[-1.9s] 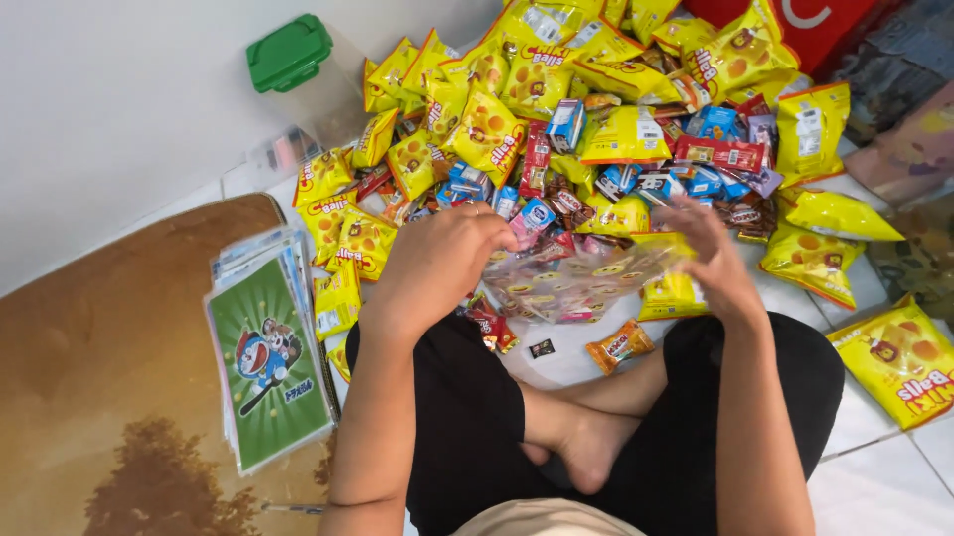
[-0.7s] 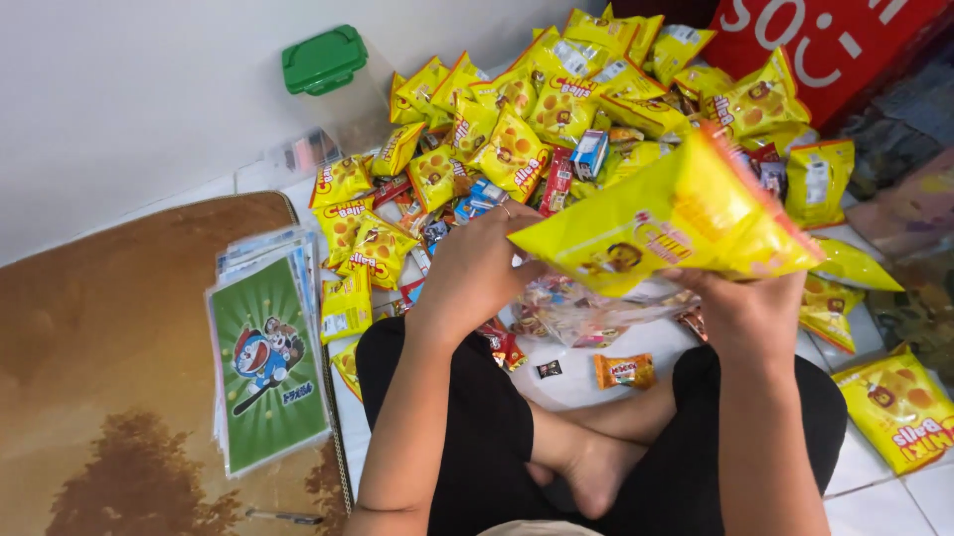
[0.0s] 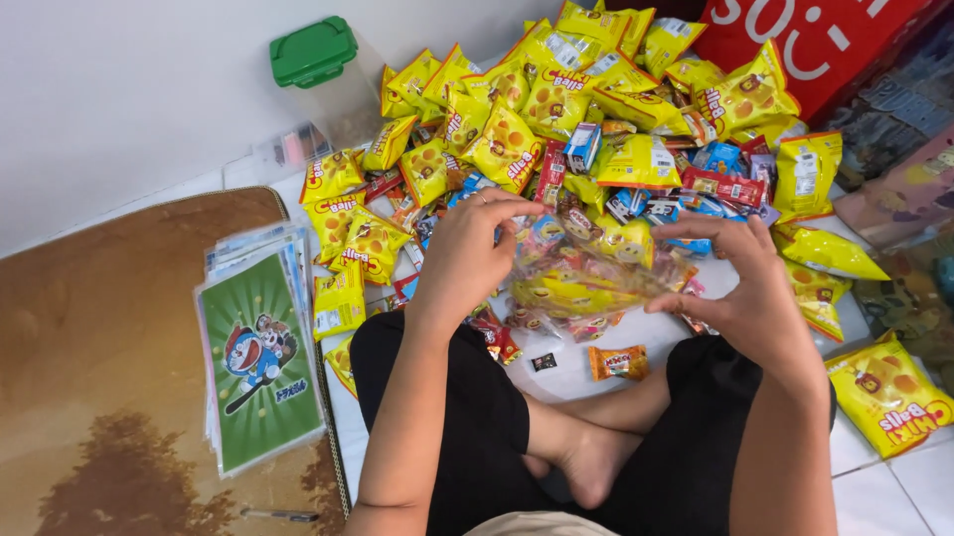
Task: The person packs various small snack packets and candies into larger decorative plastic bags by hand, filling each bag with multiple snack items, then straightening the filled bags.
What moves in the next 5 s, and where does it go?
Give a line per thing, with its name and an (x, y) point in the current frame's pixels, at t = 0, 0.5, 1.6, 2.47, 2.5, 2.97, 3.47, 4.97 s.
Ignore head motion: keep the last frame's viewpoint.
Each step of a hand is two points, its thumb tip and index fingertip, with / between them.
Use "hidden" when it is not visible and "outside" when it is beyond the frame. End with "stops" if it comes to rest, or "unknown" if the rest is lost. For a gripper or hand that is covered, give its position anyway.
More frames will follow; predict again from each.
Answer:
clear emoji-print gift bag: (593, 277) (583, 282) (779, 212) outside outside outside outside hidden
yellow Chiki Balls packet: (581, 286) (585, 286) (720, 238) outside outside outside outside hidden
green Doraemon gift bag: (261, 362) (261, 362) (261, 362) hidden hidden hidden hidden (229, 365)
left hand: (508, 226)/(545, 211) (499, 226)/(536, 201) (518, 264)/(516, 242) (487, 302)/(476, 290) (486, 302)/(474, 290) (493, 315)/(485, 296) (507, 331)/(504, 308) (308, 348)/(294, 335)
right hand: (648, 306)/(663, 239) (641, 280)/(660, 276) (755, 260)/(783, 255) outside outside outside outside unknown

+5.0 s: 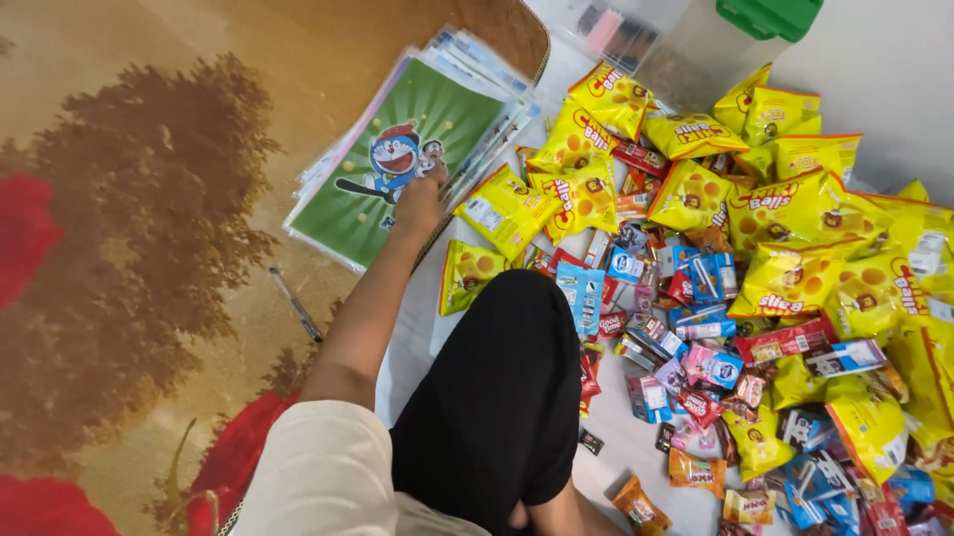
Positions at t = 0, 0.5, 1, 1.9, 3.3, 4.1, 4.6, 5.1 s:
green Doraemon gift bag: (395, 164) (386, 162) (766, 339) (787, 469) (767, 469) (764, 484) (760, 491) (773, 500)
small blue milk carton: hidden hidden hidden (809, 512) (809, 512) (809, 512) (787, 505) outside
left hand: (438, 202)/(440, 180) (441, 189)/(428, 165) (665, 350)/(652, 352) (588, 482)/(661, 463) (642, 442)/(634, 441) (640, 459)/(652, 469) (644, 467)/(658, 479) (633, 443)/(649, 468)

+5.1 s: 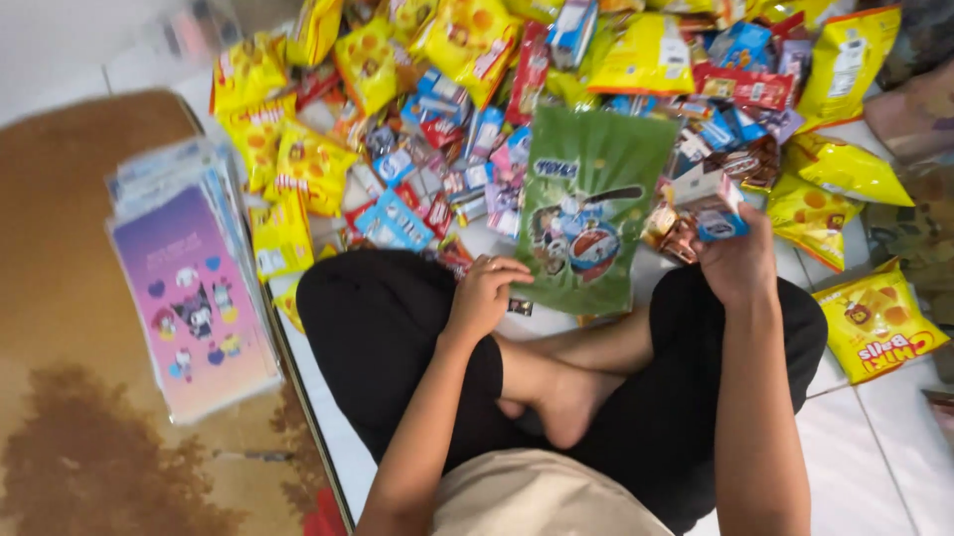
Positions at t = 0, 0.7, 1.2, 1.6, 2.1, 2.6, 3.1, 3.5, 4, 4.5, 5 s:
green Doraemon gift bag: (592, 211) (570, 192) (567, 196) (563, 196) (553, 202) (561, 202) (559, 191) (559, 193) (566, 203) stops
small blue milk carton: (710, 205) (524, 277) (560, 283) (554, 278) (544, 279) (548, 280) hidden hidden hidden hidden hidden
brown snack packet: (681, 243) (681, 243) (681, 243) (681, 243) (676, 244) (601, 262) (534, 283) (542, 280) (552, 275) hidden hidden
small red snack packet: (438, 214) (438, 214) (438, 214) (438, 214) (438, 214) (438, 214) (438, 214) (440, 215) (441, 216) (490, 265) (522, 291)
left hand: (504, 281)/(531, 282) (516, 296)/(520, 261) (502, 296)/(522, 262) (496, 297)/(517, 261) (498, 299)/(521, 263) (497, 298)/(511, 250) (497, 297)/(509, 252) (459, 224)/(445, 202) (449, 225)/(431, 223) (494, 260)/(482, 249) (528, 262)/(519, 250)
right hand: (743, 201)/(713, 201) (525, 299)/(542, 263) (573, 301)/(574, 274) (577, 289)/(572, 271) (670, 261)/(689, 229) (601, 268)/(631, 228) (541, 293)/(530, 260) (533, 305)/(532, 292) (534, 295)/(541, 291) (538, 294)/(544, 290) (544, 299)/(550, 289)

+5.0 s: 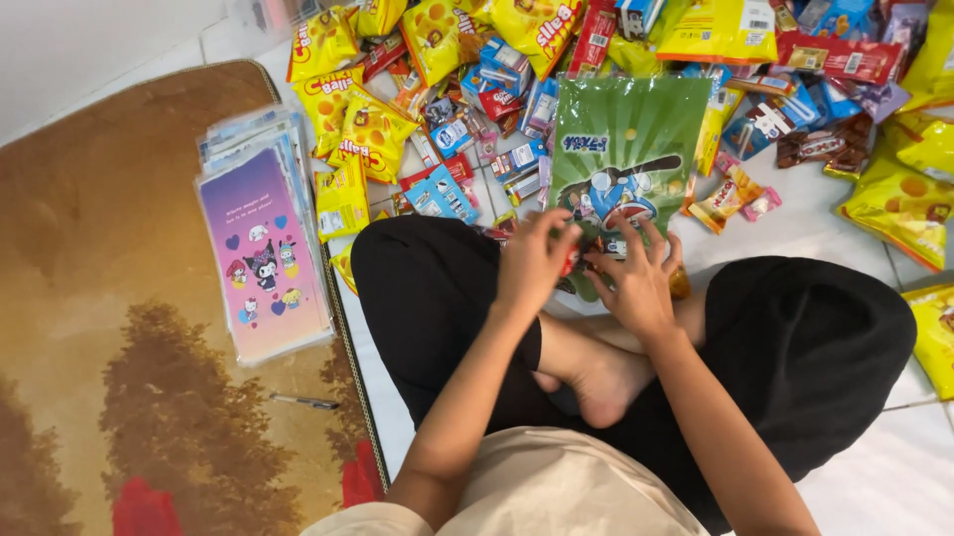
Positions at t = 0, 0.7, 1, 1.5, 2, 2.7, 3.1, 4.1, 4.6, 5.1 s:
small red snack packet: (566, 259) (568, 248) (575, 243) hidden hidden (591, 247) (593, 249) (591, 243) (590, 239) hidden
orange and silver wafer bar: (523, 186) (533, 195) (521, 191) (537, 220) (569, 244) (559, 241) (559, 241) hidden hidden hidden
small black candy sachet: (564, 285) (564, 285) (564, 285) (564, 285) (564, 285) (564, 285) (546, 275) (489, 243) (529, 240) (531, 230)
left hand: (575, 231)/(567, 220) (534, 214)/(518, 197) (526, 205)/(509, 186) (520, 225)/(504, 201) (571, 255)/(558, 225) (566, 288)/(555, 286) (561, 293)/(561, 301) (487, 248)/(490, 238) (525, 239)/(530, 230) (522, 229)/(523, 221)
right hand: (588, 273)/(595, 263) (588, 265)/(552, 255) (588, 269)/(556, 250) (583, 280)/(584, 258) (589, 263)/(597, 245) (591, 260)/(594, 247) (590, 263)/(595, 249) (570, 240)/(539, 217) (590, 263)/(576, 250) (559, 264)/(563, 240)

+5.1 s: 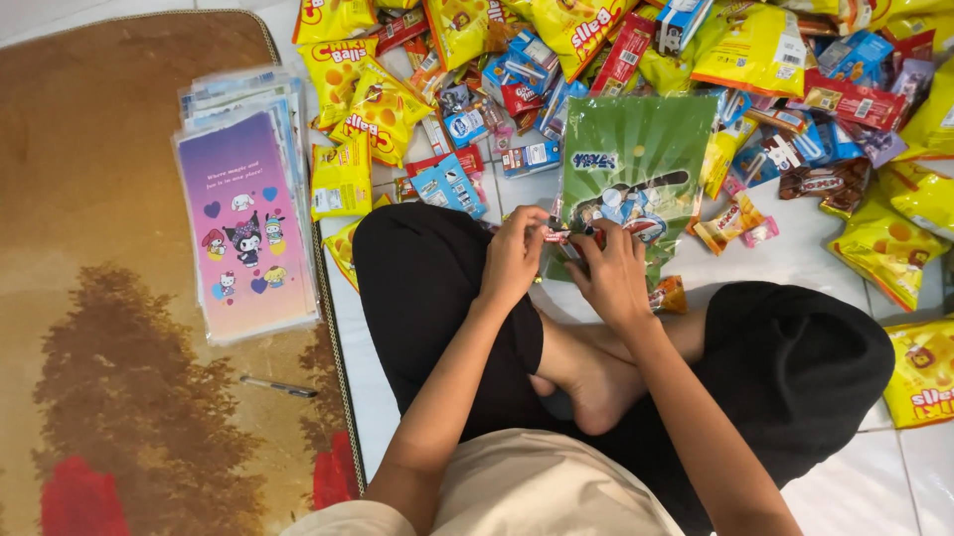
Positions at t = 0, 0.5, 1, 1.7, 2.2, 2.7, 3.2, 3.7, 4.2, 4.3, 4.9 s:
green Doraemon gift bag: (632, 186) (631, 183) (624, 184) (636, 187) (643, 182) (631, 189) (613, 197) (646, 230) (684, 246) (674, 226) (640, 119)
small pink candy: (498, 143) (498, 143) (498, 143) (567, 221) hidden hidden hidden hidden hidden hidden hidden
left hand: (544, 226)/(546, 217) (563, 240)/(569, 228) (498, 194)/(492, 174) (568, 221)/(578, 217) (590, 278)/(583, 264) (560, 272)/(557, 266) (553, 253)/(560, 254) (537, 217)/(553, 219) (545, 215)/(563, 217) (552, 156)/(565, 161) (585, 229)/(544, 187)
right hand: (570, 264)/(578, 241) (588, 268)/(606, 244) (586, 272)/(609, 256) (589, 274)/(610, 256) (599, 283)/(619, 253) (665, 275)/(668, 265) (695, 271)/(696, 266) (782, 249)/(798, 266) (882, 245)/(908, 284) (883, 197)/(899, 215) (670, 225)/(710, 196)

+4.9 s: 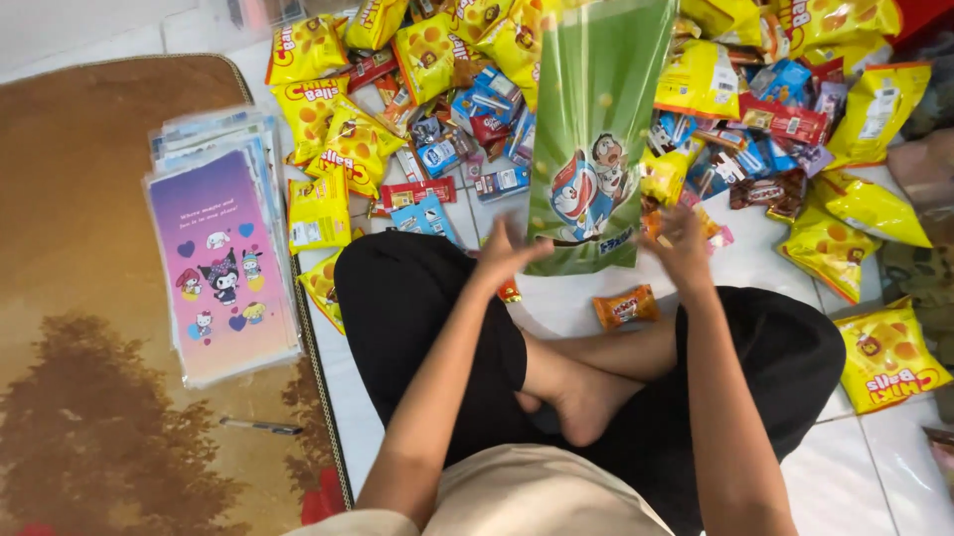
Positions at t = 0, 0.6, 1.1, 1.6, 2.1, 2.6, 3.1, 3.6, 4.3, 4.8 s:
green Doraemon gift bag: (599, 141) (597, 155) (588, 151) (588, 150) (649, 141) (639, 135) (624, 143) (556, 147) (552, 125) (556, 121)
left hand: (558, 244)/(517, 208) (560, 258)/(532, 236) (563, 255)/(548, 233) (571, 258)/(552, 228) (597, 242)/(579, 207) (570, 216)/(559, 203) (564, 254)/(560, 220) (564, 257)/(547, 220) (567, 252)/(549, 217) (554, 238)/(540, 208)
right hand: (635, 236)/(668, 208) (605, 249)/(612, 239) (625, 259)/(608, 245) (619, 275)/(603, 241) (629, 266)/(612, 231) (615, 259)/(621, 228) (613, 276)/(624, 227) (605, 277)/(610, 234) (601, 247)/(610, 198) (589, 254)/(593, 207)

